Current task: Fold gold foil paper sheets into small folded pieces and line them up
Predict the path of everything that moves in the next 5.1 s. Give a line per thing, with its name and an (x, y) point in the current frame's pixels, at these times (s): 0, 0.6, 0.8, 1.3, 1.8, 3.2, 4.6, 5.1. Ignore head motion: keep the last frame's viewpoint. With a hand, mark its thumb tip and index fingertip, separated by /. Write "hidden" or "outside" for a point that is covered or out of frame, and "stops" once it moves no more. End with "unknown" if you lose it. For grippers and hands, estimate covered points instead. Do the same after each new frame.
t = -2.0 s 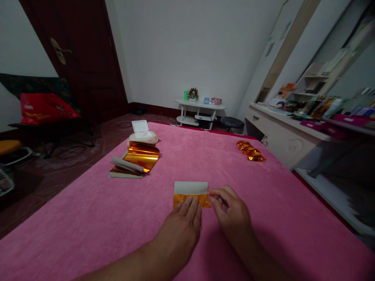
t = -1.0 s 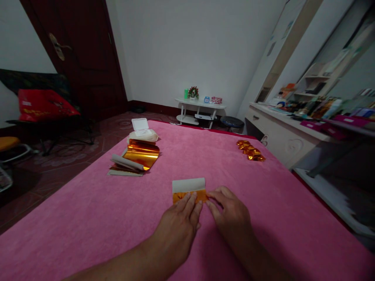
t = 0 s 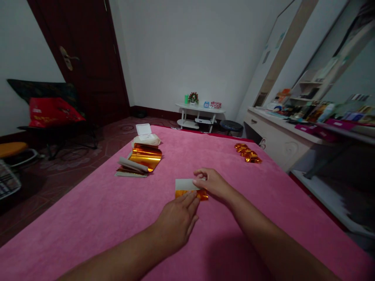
gold foil sheet with grey backing: (190, 189) (202, 199) (202, 200) (201, 197) (199, 198) (199, 198) (221, 183) (221, 181)
left hand: (196, 216)/(202, 199) (194, 206)/(198, 212) (194, 207)/(197, 210) (193, 202)/(201, 201) (194, 192)/(198, 184) (199, 193)/(192, 184) (213, 181)/(211, 179) (215, 182)/(210, 178)
right hand: (195, 184)/(193, 177) (209, 206)/(209, 215) (216, 199)/(213, 201) (201, 222)/(192, 215) (201, 223)/(192, 217) (200, 224)/(192, 220) (230, 197)/(237, 190) (240, 197)/(243, 194)

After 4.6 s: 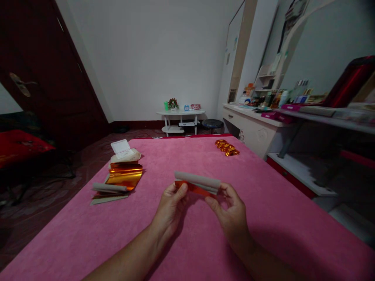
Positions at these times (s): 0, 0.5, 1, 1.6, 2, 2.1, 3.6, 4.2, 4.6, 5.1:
gold foil sheet with grey backing: (197, 185) (197, 183) (199, 185) (201, 186) (200, 186) (201, 186) (179, 212) (179, 211) (175, 211) (180, 213)
left hand: (188, 185)/(189, 183) (191, 186)/(189, 182) (193, 188)/(192, 184) (191, 187)/(191, 189) (188, 185)/(189, 185) (187, 184)/(189, 185) (170, 202)/(168, 197) (184, 227)/(177, 214) (182, 227)/(177, 215) (177, 221)/(176, 213)
right hand: (207, 196)/(213, 187) (214, 194)/(216, 190) (217, 188)/(218, 190) (215, 188)/(222, 188) (213, 190)/(220, 189) (213, 190)/(220, 189) (190, 223)/(186, 228) (194, 233)/(185, 237) (180, 225)/(170, 221) (198, 231)/(183, 240)

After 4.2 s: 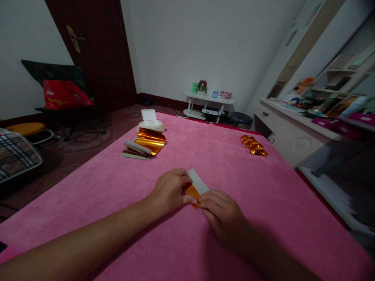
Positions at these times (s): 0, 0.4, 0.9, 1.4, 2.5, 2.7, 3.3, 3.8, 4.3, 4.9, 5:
left hand: (198, 201)/(193, 188) (196, 201)/(193, 189) (192, 194)/(192, 188) (199, 213)/(192, 192) (196, 215)/(197, 197) (195, 210)/(198, 201) (190, 198)/(194, 202) (195, 196)/(195, 199) (194, 195)/(191, 200) stops
right hand: (208, 209)/(198, 209) (195, 198)/(186, 191) (211, 209)/(196, 211) (217, 209)/(202, 203) (203, 214)/(198, 212) (203, 214)/(198, 211) (205, 204)/(201, 204) (207, 202)/(206, 206) (210, 206)/(204, 211) (213, 203)/(207, 205) (215, 203)/(209, 203)

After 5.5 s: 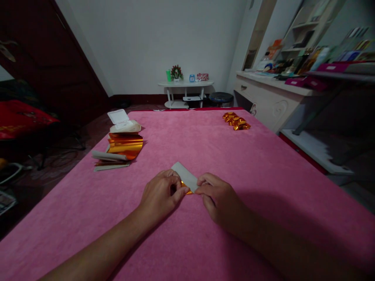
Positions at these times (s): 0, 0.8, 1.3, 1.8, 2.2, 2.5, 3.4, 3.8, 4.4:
left hand: (186, 187)/(178, 194) (186, 188)/(178, 193) (187, 186)/(179, 193) (186, 186)/(179, 193) (185, 186)/(178, 192) (185, 186)/(177, 188) (175, 189)/(177, 189) (181, 188)/(176, 183) (182, 189)/(180, 185)
right hand: (206, 194)/(195, 197) (206, 198)/(189, 196) (204, 198)/(190, 200) (204, 200)/(191, 200) (201, 200)/(192, 202) (201, 201)/(191, 202) (196, 199)/(186, 200) (187, 182)/(183, 162) (190, 186)/(188, 174)

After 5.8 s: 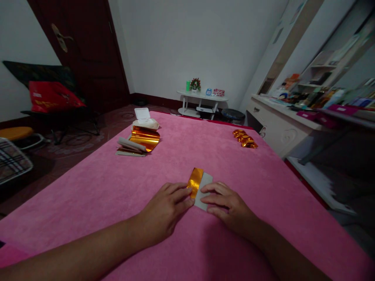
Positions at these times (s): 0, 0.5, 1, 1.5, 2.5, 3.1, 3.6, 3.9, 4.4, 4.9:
right hand: (208, 207)/(200, 204) (210, 215)/(195, 195) (211, 203)/(196, 196) (211, 213)/(193, 196) (203, 200)/(197, 204) (202, 194)/(199, 192) (202, 195)/(202, 203) (201, 194)/(203, 198) stops

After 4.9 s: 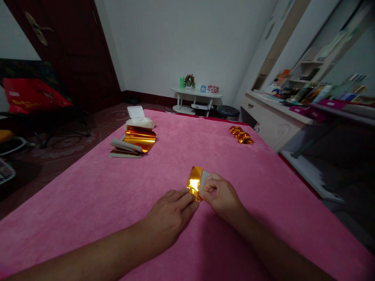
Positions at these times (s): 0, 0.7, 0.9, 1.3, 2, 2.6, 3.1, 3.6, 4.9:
left hand: (192, 213)/(202, 205) (192, 209)/(204, 204) (189, 210)/(202, 205) (190, 210)/(203, 205) (190, 211)/(203, 206) (188, 218)/(200, 219) (190, 207)/(204, 203) (192, 209)/(202, 205) (195, 209)/(199, 207)
right hand: (204, 192)/(207, 198) (203, 194)/(205, 196) (204, 194)/(205, 196) (208, 194)/(206, 191) (200, 190)/(205, 189) (197, 190)/(203, 190) (198, 191)/(203, 191) (198, 190)/(203, 190) (196, 172)/(192, 170)

